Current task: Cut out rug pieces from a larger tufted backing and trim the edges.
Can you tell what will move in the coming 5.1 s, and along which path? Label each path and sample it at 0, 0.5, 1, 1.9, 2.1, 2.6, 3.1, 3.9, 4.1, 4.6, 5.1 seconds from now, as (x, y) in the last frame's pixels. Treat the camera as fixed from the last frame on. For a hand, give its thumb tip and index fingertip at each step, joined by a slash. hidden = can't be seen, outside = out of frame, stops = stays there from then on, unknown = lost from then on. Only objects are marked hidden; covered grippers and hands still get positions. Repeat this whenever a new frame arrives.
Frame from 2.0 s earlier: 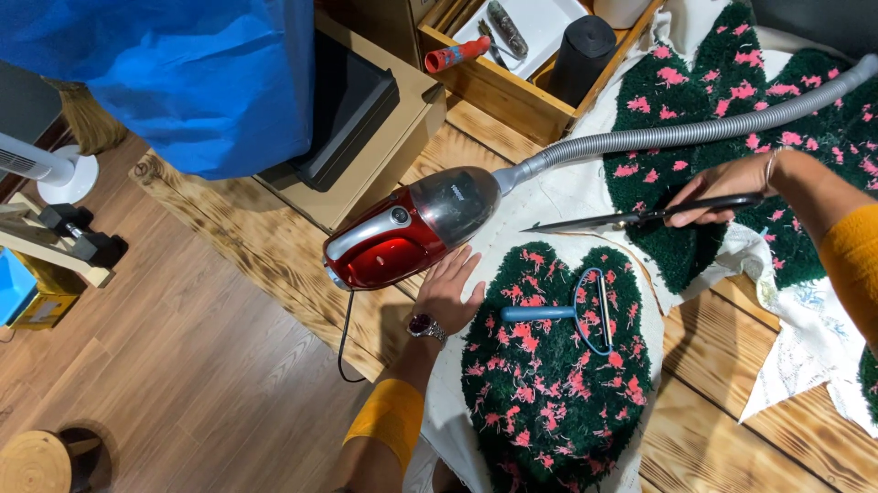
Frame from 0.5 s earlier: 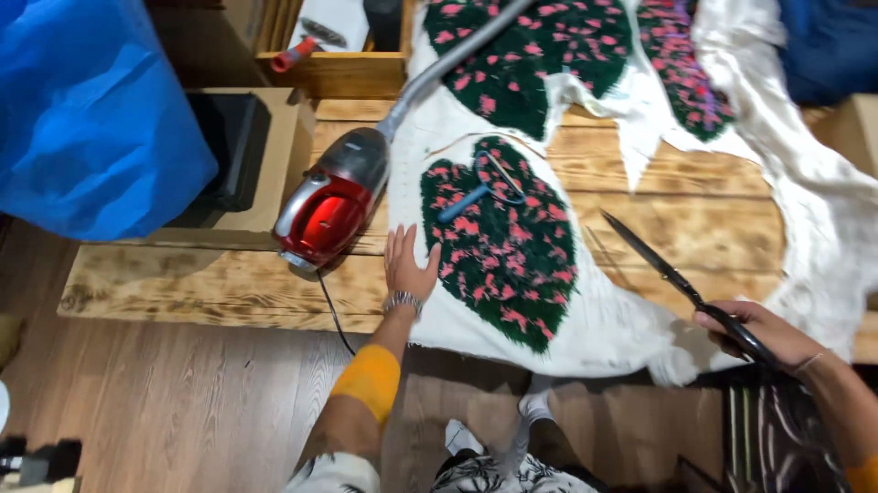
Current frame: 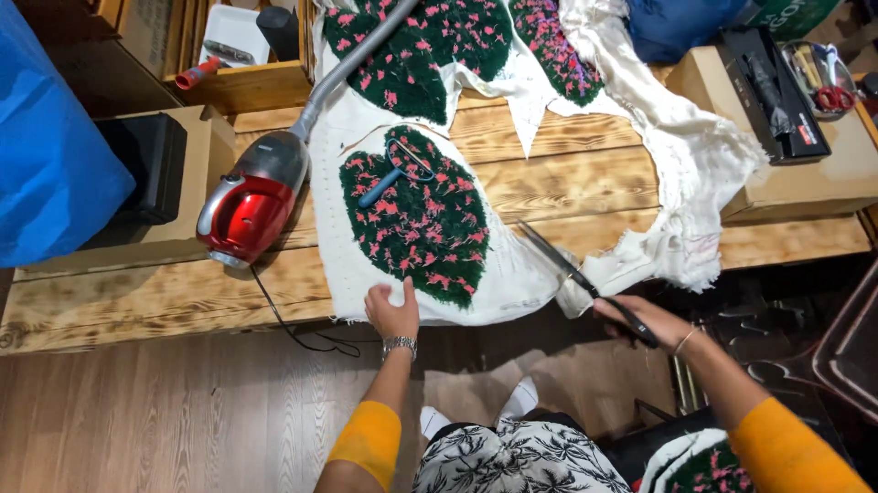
large black scissors: (587, 286) (542, 344) (499, 386) (465, 404) (465, 404) (459, 406) (452, 403) (458, 386) (456, 385) (463, 371) (467, 371)
white backing cloth with green and pink tufted leaves: (416, 219) (397, 235) (393, 236) (390, 234) (391, 235) (400, 236) stops
left hand: (411, 281)/(389, 284) (417, 312)/(412, 329) (435, 328)/(434, 321) (453, 334)/(453, 328) (455, 334)/(453, 330) (460, 338)/(462, 334) (459, 339)/(463, 339) (461, 344)/(465, 345) stops
right hand: (597, 302)/(597, 321) (553, 367)/(559, 387) (507, 410)/(501, 432) (473, 422)/(459, 447) (471, 422)/(457, 448) (452, 430)/(445, 449) (442, 424)/(434, 445) (446, 402)/(440, 423) (441, 403)/(439, 425) (450, 385)/(445, 402) (454, 388)/(449, 403)

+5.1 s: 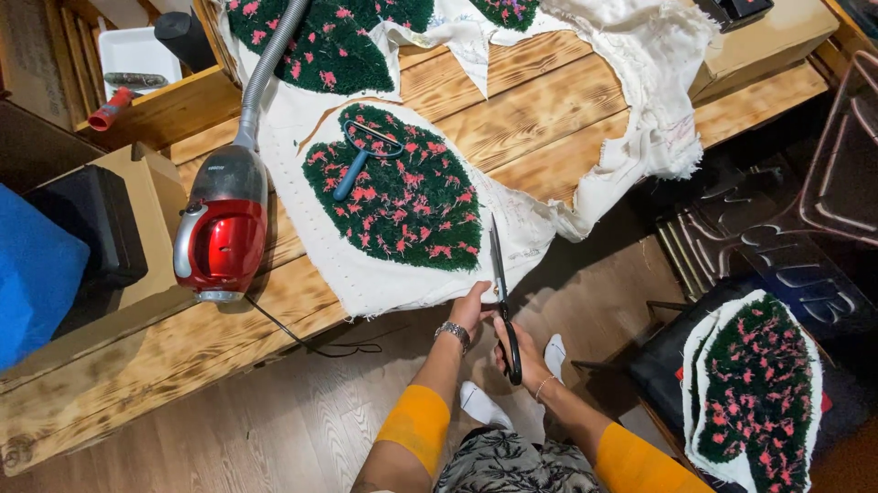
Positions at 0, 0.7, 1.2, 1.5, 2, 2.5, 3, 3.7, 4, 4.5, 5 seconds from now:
large black scissors: (503, 301) (502, 274) (503, 257) (503, 251) (507, 238) (520, 231) (576, 243) (581, 185) (584, 180) (581, 178) (565, 148)
left hand: (485, 281)/(489, 286) (486, 282)/(492, 288) (484, 282)/(486, 283) (485, 283)/(487, 281) (486, 283)/(489, 284) (477, 279)/(478, 274) (481, 275)/(465, 264) (476, 268)/(469, 264) (482, 264)/(472, 262) stops
right hand: (497, 321)/(495, 337) (497, 287)/(495, 310) (498, 271)/(500, 296) (499, 264)/(503, 291) (505, 252)/(513, 277) (520, 249)/(524, 269) (602, 256)/(616, 266) (611, 186)/(611, 186) (613, 179)/(603, 181) (612, 176)/(595, 175) (592, 142)/(586, 154)

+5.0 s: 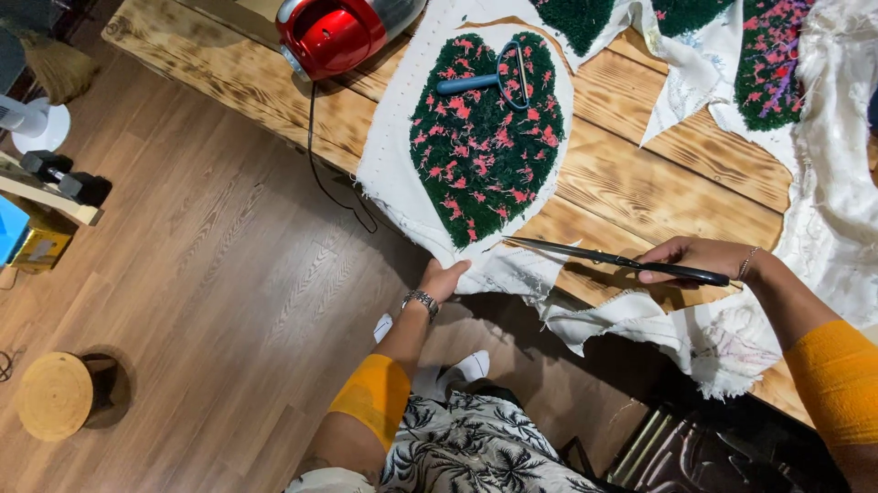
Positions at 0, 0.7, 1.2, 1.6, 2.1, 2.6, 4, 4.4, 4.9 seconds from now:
large black scissors: (620, 260) (614, 263) (597, 253) (583, 230) (577, 232) (579, 245) (555, 282) (548, 298) (532, 319)
white backing cloth with green and pink tufted leaves: (486, 137) (489, 138) (488, 136) (493, 134) (494, 130) (493, 133) (499, 142) (495, 147) (498, 152)
left hand: (468, 262)/(463, 257) (469, 262)/(466, 257) (469, 261)/(468, 254) (467, 262)/(465, 256) (460, 257)/(463, 257) (451, 257)/(456, 256) (457, 261)/(464, 259) (448, 263)/(455, 261) (445, 269)/(452, 266)
right hand: (643, 279)/(632, 283) (641, 282)/(629, 282) (623, 267)/(607, 267) (607, 237)/(600, 246) (607, 238)/(602, 248) (609, 250)/(605, 264) (582, 298)/(599, 310) (574, 321)/(584, 334) (551, 344)/(558, 357)

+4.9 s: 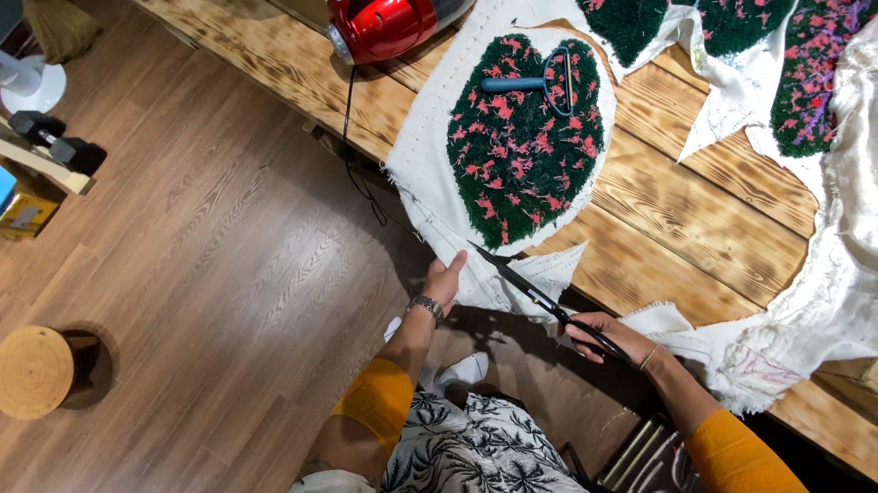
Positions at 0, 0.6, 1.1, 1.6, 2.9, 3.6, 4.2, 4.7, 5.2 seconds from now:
large black scissors: (549, 304) (518, 326) (497, 313) (487, 310) (466, 284) (465, 270) (463, 267) (458, 255) (457, 247)
white backing cloth with green and pink tufted leaves: (524, 140) (508, 145) stops
left hand: (462, 252)/(468, 250) (451, 250)/(456, 247) (453, 252)/(453, 243) (443, 246)/(448, 239) (433, 246)/(440, 240) (431, 244)/(438, 238) (431, 247)/(438, 244) (433, 250)/(438, 244) (433, 254)/(440, 250)
right hand: (567, 329)/(572, 342) (529, 355)/(527, 368) (502, 343)/(503, 359) (489, 339)/(494, 356) (465, 308)/(467, 329) (464, 286)/(460, 308) (460, 284)/(460, 309) (456, 269)/(460, 293) (452, 260)/(454, 285)

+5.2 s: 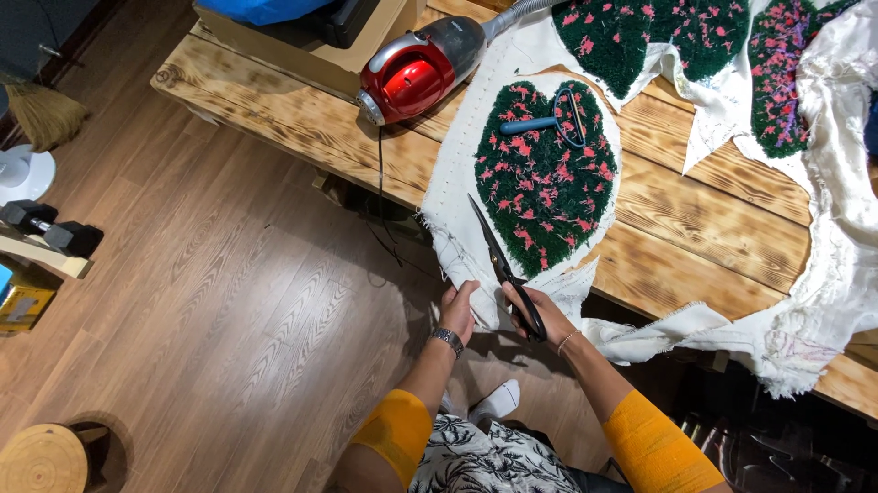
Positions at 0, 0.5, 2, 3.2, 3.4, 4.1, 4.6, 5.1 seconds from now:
large black scissors: (506, 271) (499, 270) (481, 262) (476, 240) (474, 241) (463, 223) (455, 222) (459, 214)
white backing cloth with green and pink tufted leaves: (545, 175) (547, 178) (553, 177) (561, 168) (561, 170) (551, 168) stops
left hand: (475, 281)/(479, 276) (479, 289)/(485, 289) (458, 271)/(460, 272) (456, 212)/(459, 188) (455, 214)/(464, 169) (444, 215)/(452, 168) (444, 213)/(460, 152) (444, 198)/(463, 148)
right hand: (505, 284)/(507, 308) (498, 284)/(498, 309) (475, 279)/(475, 301) (467, 257)/(465, 278) (464, 259)/(463, 281) (452, 240)/(451, 263) (443, 240)/(439, 261) (447, 228)/(440, 250)

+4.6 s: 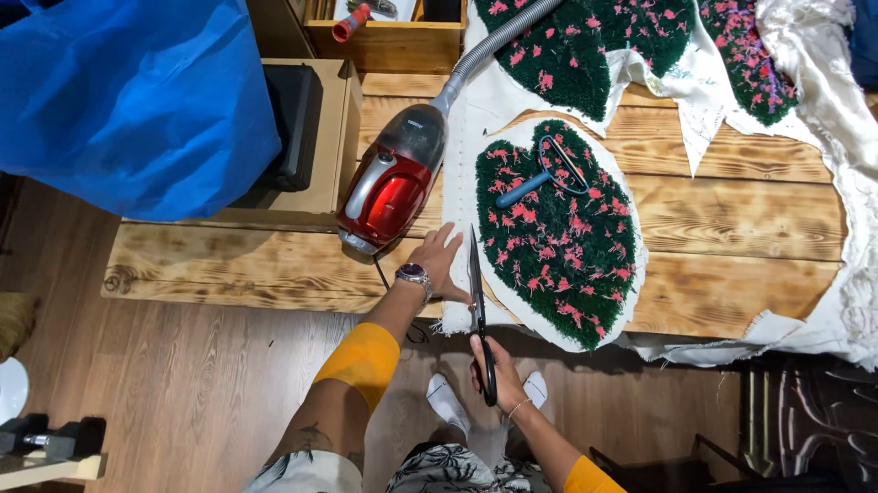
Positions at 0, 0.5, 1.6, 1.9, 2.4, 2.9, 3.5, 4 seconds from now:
large black scissors: (479, 312) (481, 304) (487, 278) (485, 284) (476, 264) (474, 262) (469, 239) (469, 231)
left hand: (464, 306)/(457, 234) (458, 290)/(458, 230) (460, 291)/(458, 226) (459, 291)/(457, 226) (458, 290)/(457, 226) (459, 288)/(459, 225) (452, 287)/(459, 223) (451, 284)/(459, 224)
right hand: (474, 338)/(477, 359) (474, 325)/(475, 348) (481, 298)/(479, 318) (479, 300)/(477, 322) (469, 275)/(467, 300) (465, 274)/(462, 299) (461, 250)/(453, 276) (461, 238)/(454, 267)

